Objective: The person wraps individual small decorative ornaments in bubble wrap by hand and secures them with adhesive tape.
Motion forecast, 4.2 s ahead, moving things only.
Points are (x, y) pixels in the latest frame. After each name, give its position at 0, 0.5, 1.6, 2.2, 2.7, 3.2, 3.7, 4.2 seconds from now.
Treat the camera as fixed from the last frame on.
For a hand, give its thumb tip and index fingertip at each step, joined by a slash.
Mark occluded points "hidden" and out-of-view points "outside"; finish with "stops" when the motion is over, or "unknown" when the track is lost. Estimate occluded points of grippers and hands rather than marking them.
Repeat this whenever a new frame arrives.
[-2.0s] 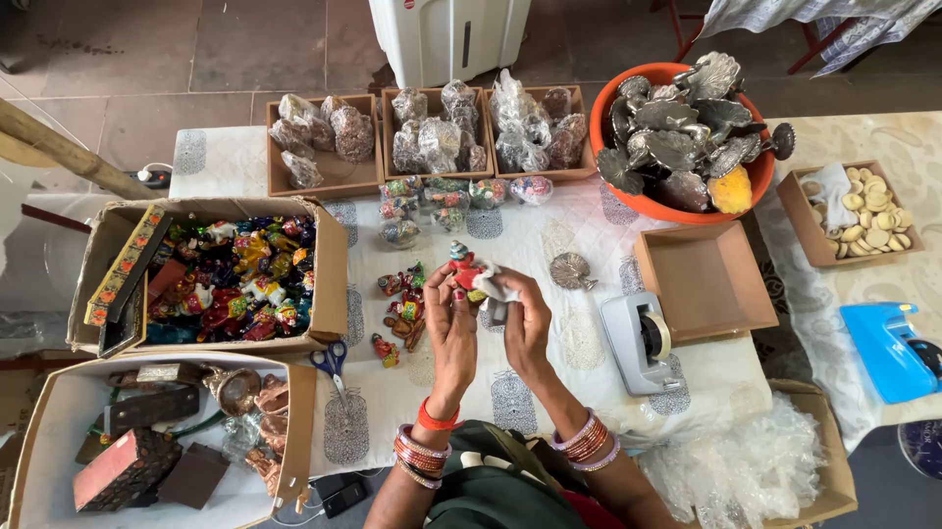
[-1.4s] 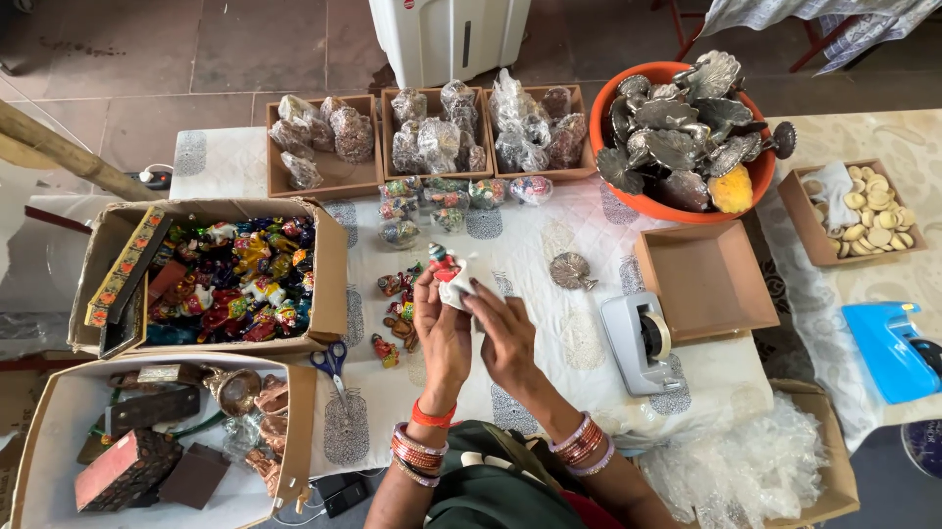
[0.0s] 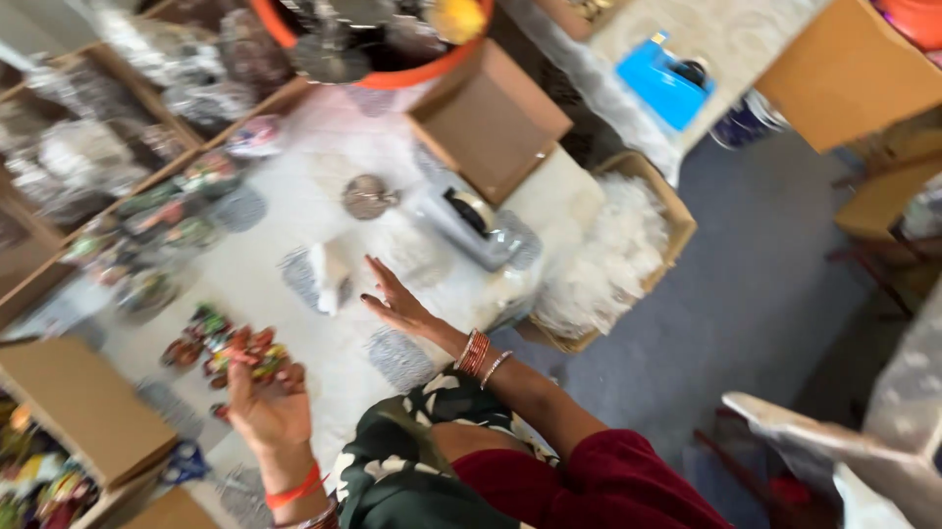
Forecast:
small painted figurine with teal turban: (258, 357) (274, 349) (306, 335) (319, 331) (314, 342) (327, 333) (309, 339) (310, 342)
left hand: (231, 363)/(241, 333) (251, 355)/(269, 333) (275, 340)/(303, 319) (294, 331)/(316, 314) (294, 345)/(313, 327) (306, 330)/(326, 315) (292, 339)/(308, 324) (291, 339)/(307, 325)
right hand: (363, 297)/(370, 252) (578, 287)/(582, 287) (677, 277)/(649, 266) (582, 297)/(594, 277) (559, 335)/(571, 317) (629, 309)/(634, 305) (542, 375)/(555, 373) (583, 338)/(582, 330)

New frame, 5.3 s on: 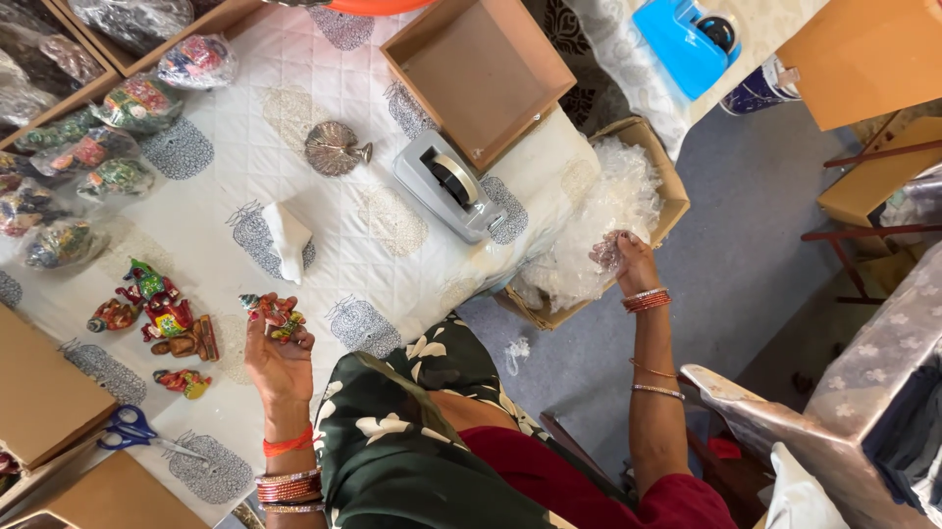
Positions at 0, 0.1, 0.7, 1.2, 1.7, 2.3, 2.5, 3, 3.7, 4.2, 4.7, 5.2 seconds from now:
small painted figurine with teal turban: (278, 317) (275, 318) (368, 340) (323, 349) (250, 364) (246, 363) (252, 363) (303, 351) (320, 355) (317, 370) (314, 387) (329, 408)
clear bubble wrap piece: (603, 250) (603, 247) (398, 241) (238, 407) (210, 357) (247, 375) (277, 375) (328, 366) (300, 416) (359, 447) (374, 434) (380, 444)
left hand: (254, 315)/(272, 297) (251, 318)/(269, 300) (347, 349)/(376, 313) (319, 359)/(328, 331) (195, 418)/(227, 334) (210, 421)/(229, 339) (213, 419)/(234, 336) (272, 370)/(292, 323) (307, 371)/(322, 334) (329, 390)/(337, 367) (328, 401)/(341, 370) (304, 428)/(334, 392)
right hand: (621, 237)/(613, 235) (618, 229)/(611, 229) (453, 194)/(418, 188) (337, 389)/(280, 370) (310, 401)/(247, 435) (309, 421)/(281, 428) (366, 448)/(317, 409) (326, 360)/(326, 221) (287, 374)/(267, 363) (287, 432)/(269, 432) (263, 408)/(263, 389) (278, 391)/(292, 378)

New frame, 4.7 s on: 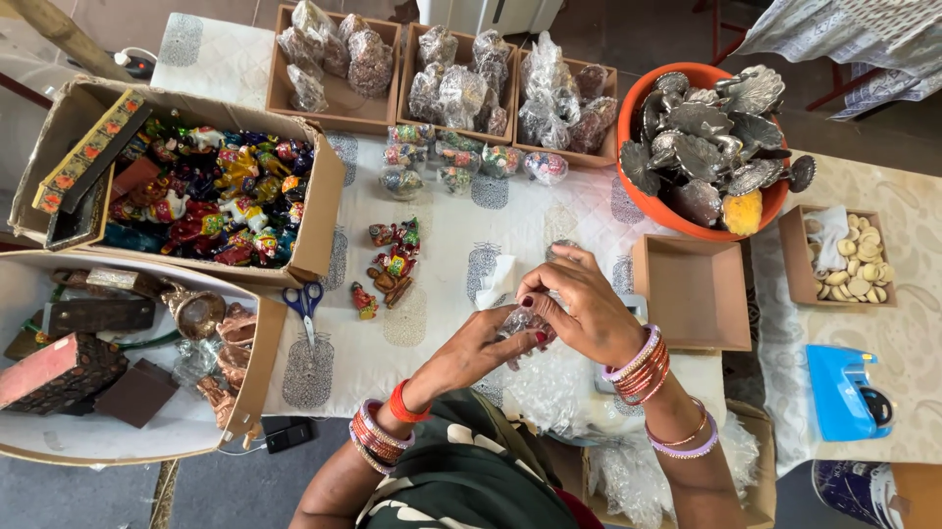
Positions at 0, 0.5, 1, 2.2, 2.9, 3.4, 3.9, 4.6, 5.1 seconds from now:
small painted figurine with teal turban: (525, 325) (537, 339) (531, 356) (506, 369) hidden hidden (525, 357) (513, 330) (425, 292)
clear bubble wrap piece: (545, 378) (545, 386) (542, 399) (511, 409) (528, 380) (527, 373) (543, 378) (540, 311) (546, 305)
left hand: (535, 337)/(540, 332) (530, 332)/(534, 337) (517, 337)/(524, 345) (501, 341)/(500, 363) (525, 331)/(517, 321) (532, 334)/(518, 341) (526, 336)/(521, 358) (501, 309)/(507, 330) (417, 291)/(426, 284)
right hand: (524, 302)/(529, 294) (532, 302)/(530, 307) (540, 321)/(519, 309) (601, 284)/(600, 281) (530, 322)/(542, 307) (547, 300)/(555, 294) (558, 295)/(556, 285) (563, 318)/(557, 310) (571, 282)/(569, 279)

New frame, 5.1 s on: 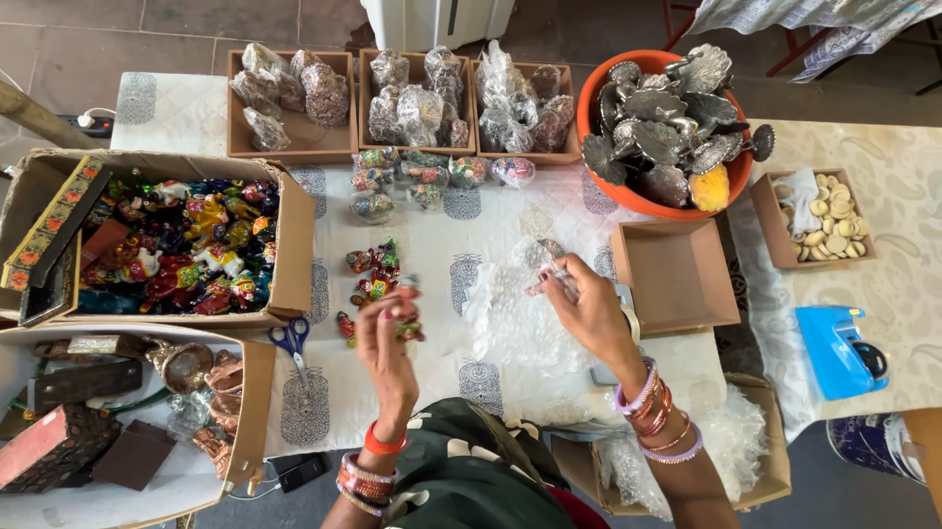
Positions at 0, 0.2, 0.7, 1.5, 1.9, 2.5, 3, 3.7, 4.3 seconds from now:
small painted figurine with teal turban: (402, 313) (407, 312) (499, 309) (491, 297) (499, 304) (444, 322) (476, 312) (492, 314) (533, 325)
clear bubble wrap piece: (523, 309) (547, 293) (522, 303) (496, 318) (485, 322) (430, 323) (466, 310) (487, 315) (534, 311)
left hand: (393, 314)/(402, 305) (425, 333)/(373, 308) (527, 340)/(489, 286) (489, 334)/(490, 277) (489, 351)/(498, 281) (437, 334)/(455, 303) (461, 303)/(481, 293) (481, 310)/(495, 310) (522, 319)/(527, 310)
right hand: (543, 283)/(541, 280) (548, 269)/(558, 262) (529, 289)/(541, 287) (537, 316)/(518, 288) (502, 331)/(525, 291) (431, 326)/(486, 292) (544, 329)/(555, 289) (537, 331)/(537, 316) (558, 318)/(557, 310)

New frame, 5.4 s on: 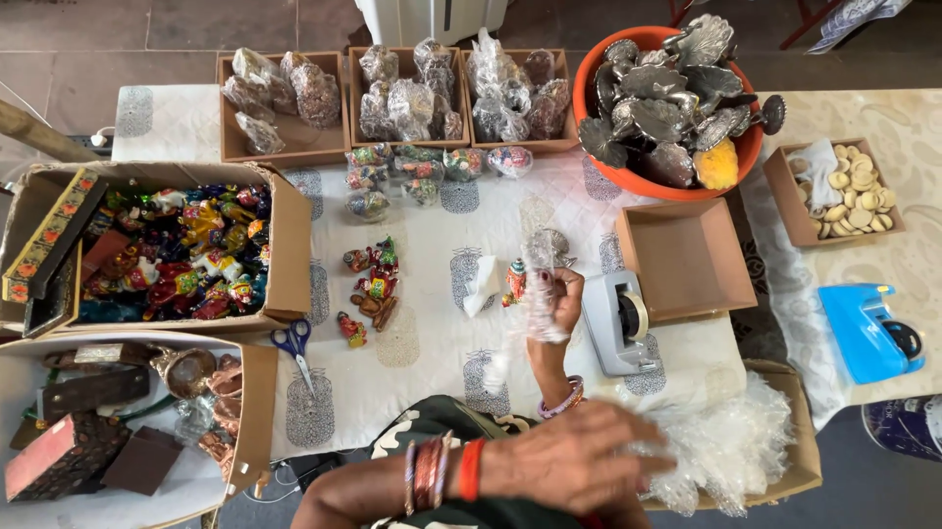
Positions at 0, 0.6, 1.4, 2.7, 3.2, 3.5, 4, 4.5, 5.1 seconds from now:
small painted figurine with teal turban: (520, 285) (524, 290) (511, 296) (508, 315) (509, 315) (505, 315) (501, 335) (493, 346) (487, 339)
clear bubble wrap piece: (537, 301) (512, 287) (510, 308) (509, 324) (511, 327) (508, 327) (507, 351) (498, 358) (491, 353)
left hand: (636, 486)/(669, 464) (504, 327)/(501, 290) (498, 294)/(505, 289) (489, 302)/(489, 285) (494, 316)/(505, 296) (496, 316)/(494, 303) (488, 344)/(507, 303) (479, 362)/(523, 326) (466, 355)/(511, 327)
right hand: (535, 289)/(548, 276) (549, 281)/(551, 276) (529, 285)/(531, 279) (537, 296)/(535, 291) (529, 302)/(528, 293) (527, 309)/(525, 279) (525, 335)/(524, 264) (516, 346)/(529, 260) (506, 344)/(563, 256)

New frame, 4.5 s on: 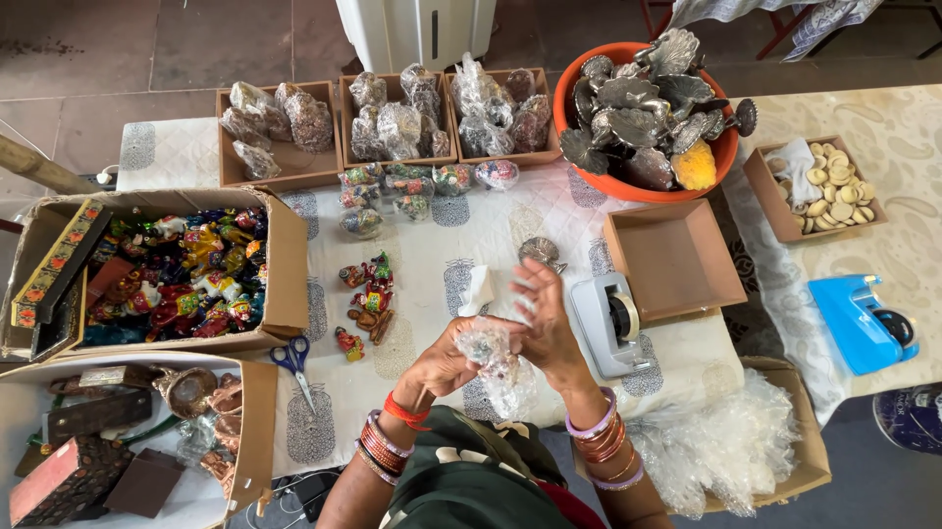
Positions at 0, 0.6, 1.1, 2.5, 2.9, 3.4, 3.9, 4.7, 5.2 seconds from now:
small painted figurine with teal turban: (489, 350) (482, 343) (474, 304) (488, 296) (469, 298) (482, 314) (482, 312) (484, 300) (488, 326)
clear bubble wrap piece: (495, 361) (487, 356) (480, 314) (497, 299) (473, 298) (486, 314) (479, 311) (484, 299) (488, 326)
left hand: (476, 365)/(518, 329) (463, 359)/(506, 331) (460, 310)/(478, 287) (470, 286)/(481, 291) (448, 292)/(461, 290) (461, 311)/(478, 302) (456, 307)/(480, 298) (463, 296)/(482, 293) (488, 330)/(494, 302)
right hand: (510, 347)/(520, 266) (500, 345)/(551, 259) (514, 366)/(522, 305) (521, 320)/(553, 305) (545, 333)/(562, 309) (535, 336)/(528, 319) (535, 341)/(531, 335) (511, 339)/(510, 343) (508, 345)/(514, 335)

